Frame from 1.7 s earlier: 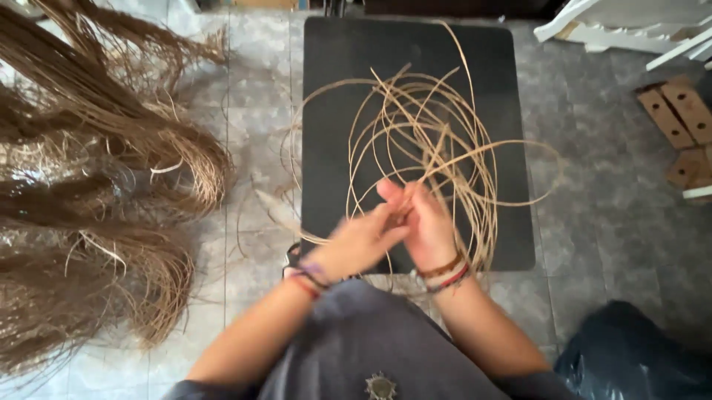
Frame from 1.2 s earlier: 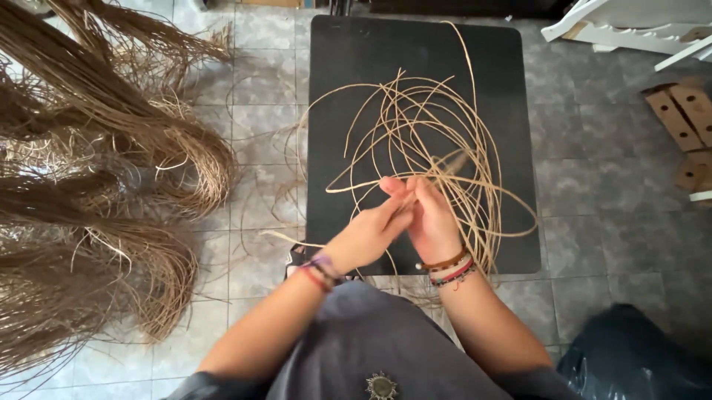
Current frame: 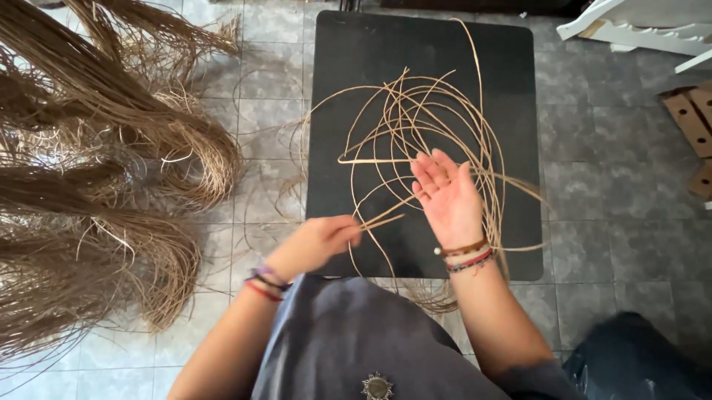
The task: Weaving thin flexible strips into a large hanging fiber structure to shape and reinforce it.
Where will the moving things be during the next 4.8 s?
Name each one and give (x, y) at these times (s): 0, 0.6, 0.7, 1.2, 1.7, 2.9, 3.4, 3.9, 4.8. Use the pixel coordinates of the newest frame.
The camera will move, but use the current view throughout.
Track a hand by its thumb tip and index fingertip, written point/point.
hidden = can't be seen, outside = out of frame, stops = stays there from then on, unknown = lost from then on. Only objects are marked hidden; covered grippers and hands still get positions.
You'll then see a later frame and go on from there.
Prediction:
thin tan fiber strip: (389, 210) (370, 187) (369, 189) (367, 192) (274, 272) outside outside outside outside
left hand: (358, 227)/(354, 242) (334, 209)/(340, 217) (350, 217)/(353, 227) (303, 278)/(302, 272) (254, 279)/(271, 271) outside outside outside outside
right hand: (469, 160)/(437, 153) (355, 195)/(341, 199) (348, 204)/(335, 205) (369, 195)/(349, 202) (279, 268)/(275, 292) (77, 399)/outside outside outside outside

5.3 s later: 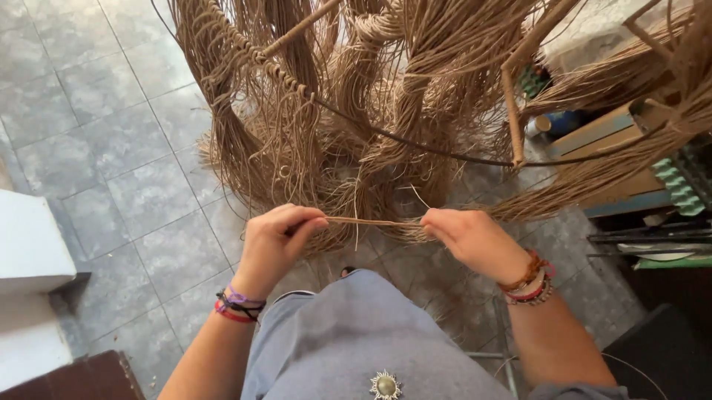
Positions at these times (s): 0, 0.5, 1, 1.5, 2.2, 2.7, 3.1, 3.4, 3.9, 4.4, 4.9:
thin tan fiber strip: (376, 222) (377, 174) (387, 143) (399, 162) (402, 166) (414, 188) (416, 186) (399, 177) (403, 169) (403, 171) (399, 155)
left hand: (324, 220)/(327, 217) (330, 203)/(341, 195) (386, 158)/(380, 137) (397, 205)/(386, 201) (384, 190)/(379, 190) (405, 157)/(405, 152) (412, 152)/(412, 147) (308, 164)/(316, 163) (393, 176)/(381, 112) (287, 195)/(280, 185) (321, 176)/(310, 169)
right hand: (427, 226)/(428, 232) (441, 193)/(429, 190) (401, 146)/(396, 132) (390, 201)/(393, 182) (406, 185)/(398, 195) (404, 187)/(397, 201) (401, 188)/(397, 203) (399, 187)/(391, 198) (393, 188)/(390, 195) (408, 178)/(397, 192) (410, 176)/(404, 195)

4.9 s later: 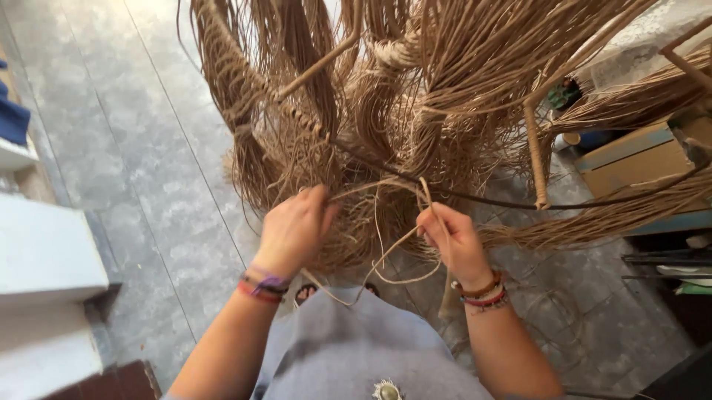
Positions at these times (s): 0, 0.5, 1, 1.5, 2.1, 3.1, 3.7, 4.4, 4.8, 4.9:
thin tan fiber strip: (414, 191) (407, 221) (401, 197) (384, 200) (378, 201) hidden hidden hidden hidden hidden
left hand: (335, 211)/(324, 204) (309, 233)/(310, 191) (366, 144)/(397, 174) (333, 80)/(336, 127) (336, 183)/(329, 228) (331, 246)/(352, 229) outside outside outside outside
right hand: (425, 213)/(419, 231) (417, 224)/(393, 220) (418, 215)/(417, 214) (398, 235)/(382, 233) (401, 199)/(412, 172) (398, 251)/(405, 224) outside outside outside outside

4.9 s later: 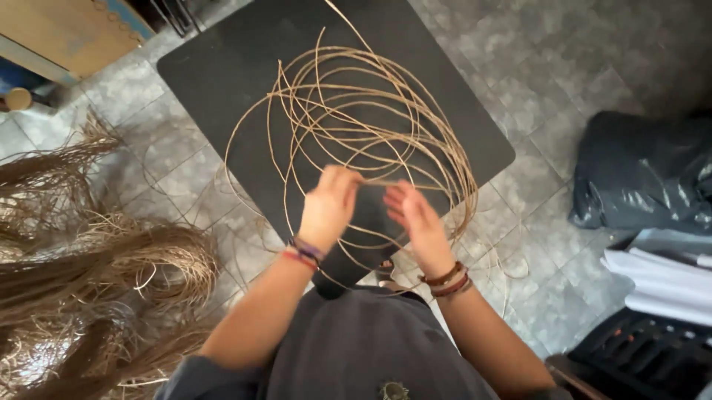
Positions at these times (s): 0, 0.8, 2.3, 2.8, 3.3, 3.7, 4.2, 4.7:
thin tan fiber strip: (376, 182) (382, 186) (422, 155) (401, 234) (331, 264) (302, 342) outside outside
left hand: (353, 186)/(358, 182) (398, 186)/(426, 197) (423, 235)/(420, 215) (374, 258)/(376, 253) (352, 284)/(363, 288) outside/(299, 356) outside outside
right hand: (410, 200)/(399, 183) (444, 239)/(433, 235) (427, 170)/(424, 197) (454, 147)/(447, 181) (370, 284)/(329, 258) (316, 330)/(327, 347) outside outside

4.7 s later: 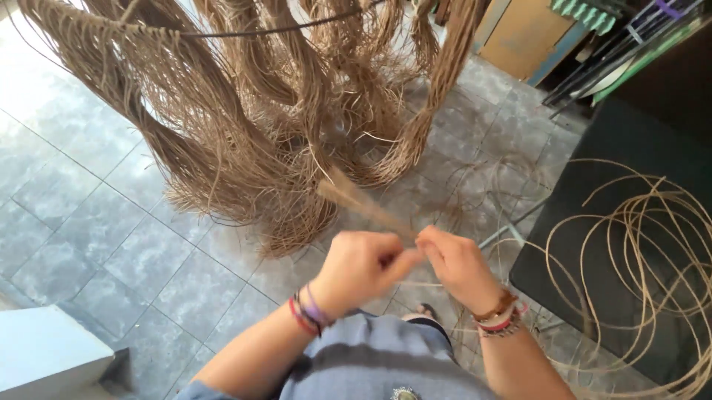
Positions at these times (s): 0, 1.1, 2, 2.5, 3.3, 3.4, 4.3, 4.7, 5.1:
thin tan fiber strip: (406, 232) (328, 138) (276, 131) (263, 108) (253, 48) (239, 26) (291, 64) (290, 48) (286, 64)
left hand: (419, 254)/(389, 265) (322, 158)/(289, 90) (267, 139)/(257, 103) (216, 106)/(224, 108) (208, 75)/(220, 82) (267, 96)/(272, 99) (298, 91)/(293, 95) (291, 44)/(274, 22) (261, 96)/(253, 104)
right hand: (426, 242)/(420, 251) (354, 125)/(364, 130) (286, 124)/(295, 130) (312, 107)/(324, 117) (301, 40)/(290, 45) (281, 14)/outside (304, 101)/(299, 93) (309, 68)/(305, 62) (307, 84)/(307, 97)

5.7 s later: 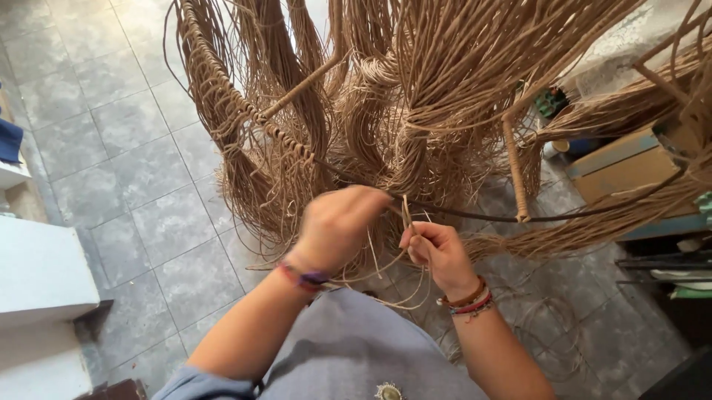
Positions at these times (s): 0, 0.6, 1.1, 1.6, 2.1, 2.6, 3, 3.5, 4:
thin tan fiber strip: (406, 218) (397, 229) (393, 231) (391, 245) (382, 226) (377, 218) (368, 219) (367, 222) (308, 194)
left hand: (382, 200)/(390, 199) (288, 208)/(293, 205) (294, 212)/(292, 202) (317, 223)/(315, 189) (336, 147)/(344, 190) (312, 125)/(325, 166) (327, 230)/(331, 272) (324, 202)/(325, 243) (303, 197)/(302, 233)
right hand: (411, 234)/(404, 244) (401, 244)/(392, 248) (401, 244)/(388, 249) (395, 244)/(385, 244) (399, 243)/(397, 241) (393, 252)/(378, 244) (375, 256)/(377, 256) (387, 216)/(396, 209) (392, 213)/(404, 213)

